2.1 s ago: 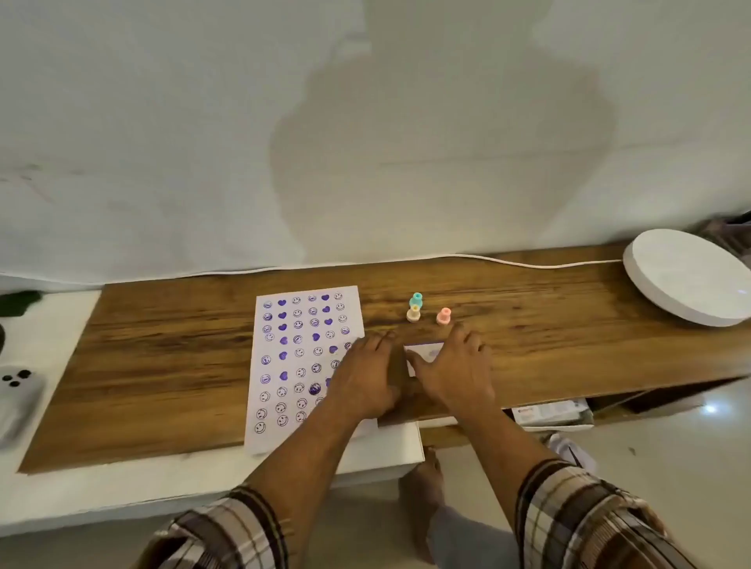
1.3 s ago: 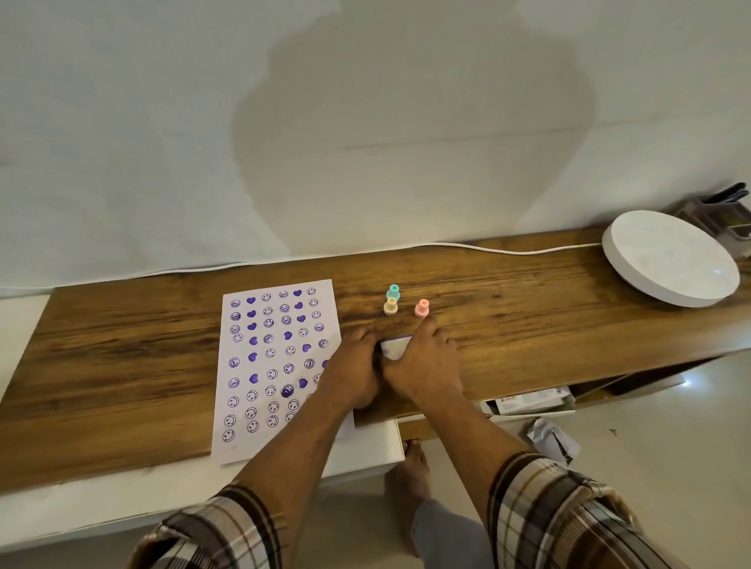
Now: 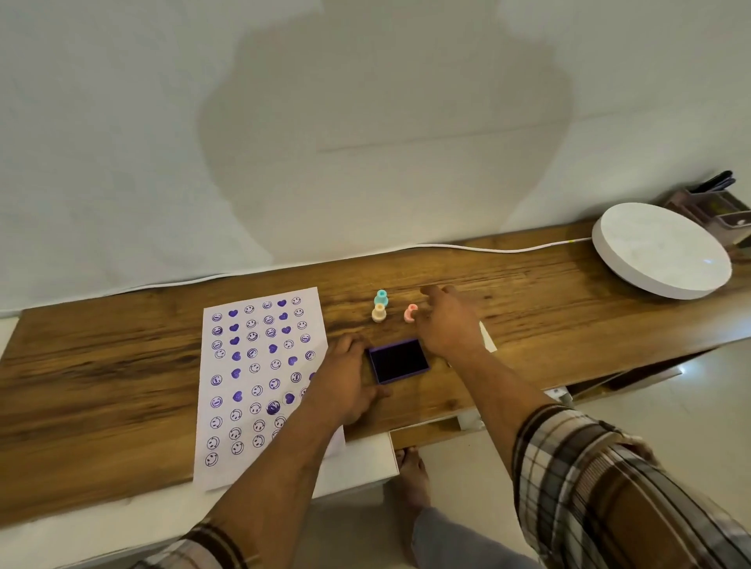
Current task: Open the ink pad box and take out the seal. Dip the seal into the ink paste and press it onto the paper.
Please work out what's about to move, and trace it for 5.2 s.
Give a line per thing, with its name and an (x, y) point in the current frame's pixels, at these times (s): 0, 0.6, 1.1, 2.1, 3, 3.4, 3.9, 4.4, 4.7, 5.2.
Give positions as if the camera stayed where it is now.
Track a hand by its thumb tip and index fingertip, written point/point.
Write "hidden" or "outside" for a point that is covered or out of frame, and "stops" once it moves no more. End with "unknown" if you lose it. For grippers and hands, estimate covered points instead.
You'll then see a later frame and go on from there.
pink stamp: (412, 312) (418, 347) (403, 346) (399, 357) (317, 381) (290, 424) (291, 411) stops
small pink stamp cap: hidden (407, 345) (390, 343) (355, 345) (238, 360) (205, 376) (207, 371) stops
left hand: (391, 387)/(369, 338) (386, 357)/(381, 315) (386, 352)/(386, 330) (357, 349)/(355, 342) (240, 368)/(240, 359) (208, 380)/(206, 369) (210, 375)/(209, 365) stops
right hand: (414, 312)/(422, 291) (413, 345)/(422, 340) (403, 348)/(405, 336) (402, 354)/(402, 341) (320, 383)/(326, 364) (291, 428)/(297, 406) (295, 412)/(301, 395) (295, 420)/(301, 397) (294, 421)/(298, 400) (299, 408)/(301, 392)

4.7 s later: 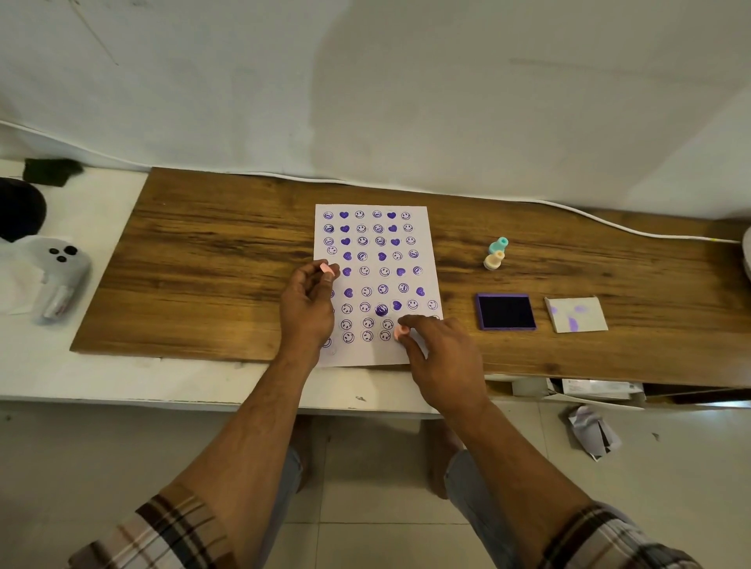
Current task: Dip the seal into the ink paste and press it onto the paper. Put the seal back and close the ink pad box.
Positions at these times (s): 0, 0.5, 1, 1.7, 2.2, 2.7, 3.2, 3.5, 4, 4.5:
white ink pad lid with purple stains: (576, 314) (576, 314) (576, 314) (576, 314) (576, 314) (576, 314) (575, 313) (572, 310) (511, 304) (503, 307)
pink stamp: (401, 332) (403, 332) (446, 286) (439, 286) (451, 286) (536, 260) stops
small pink stamp cap: (326, 269) (328, 269) (408, 284) (424, 286) (439, 285) hidden hidden hidden hidden hidden
left hand: (328, 275)/(327, 263) (331, 275)/(328, 264) (406, 296)/(406, 275) (423, 294)/(422, 275) (438, 293)/(434, 272) (489, 328)/(479, 283) (489, 339)/(481, 283) (486, 337)/(477, 278) (469, 335)/(462, 262) (459, 332)/(455, 262)
right hand: (401, 339)/(407, 321) (411, 328)/(416, 313) (447, 292)/(453, 278) (442, 294)/(448, 275) (452, 292)/(457, 276) (539, 260)/(542, 248) (565, 308)/(626, 291) (545, 311)/(615, 291) (484, 300)/(550, 285) (478, 301)/(541, 288)

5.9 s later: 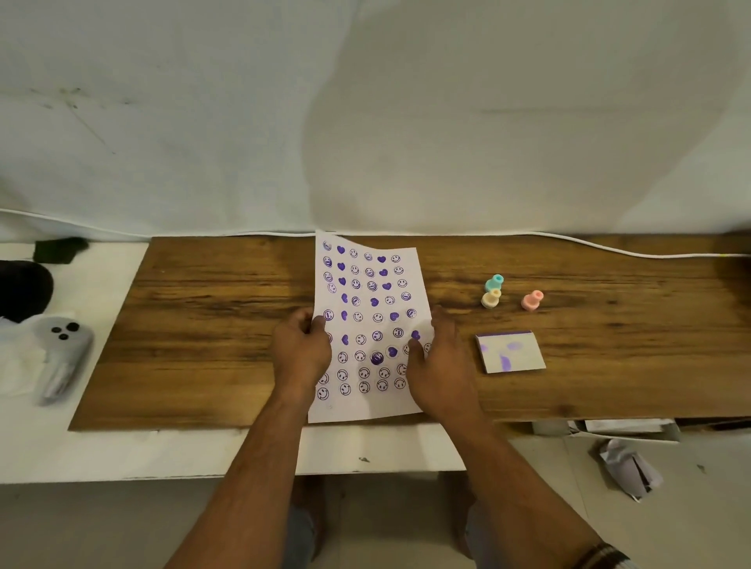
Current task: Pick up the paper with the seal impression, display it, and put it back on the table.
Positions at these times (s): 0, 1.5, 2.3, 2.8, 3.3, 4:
paper sheet with purple stamp prints: (370, 331) hidden hidden (459, 442) (374, 331) (368, 341)

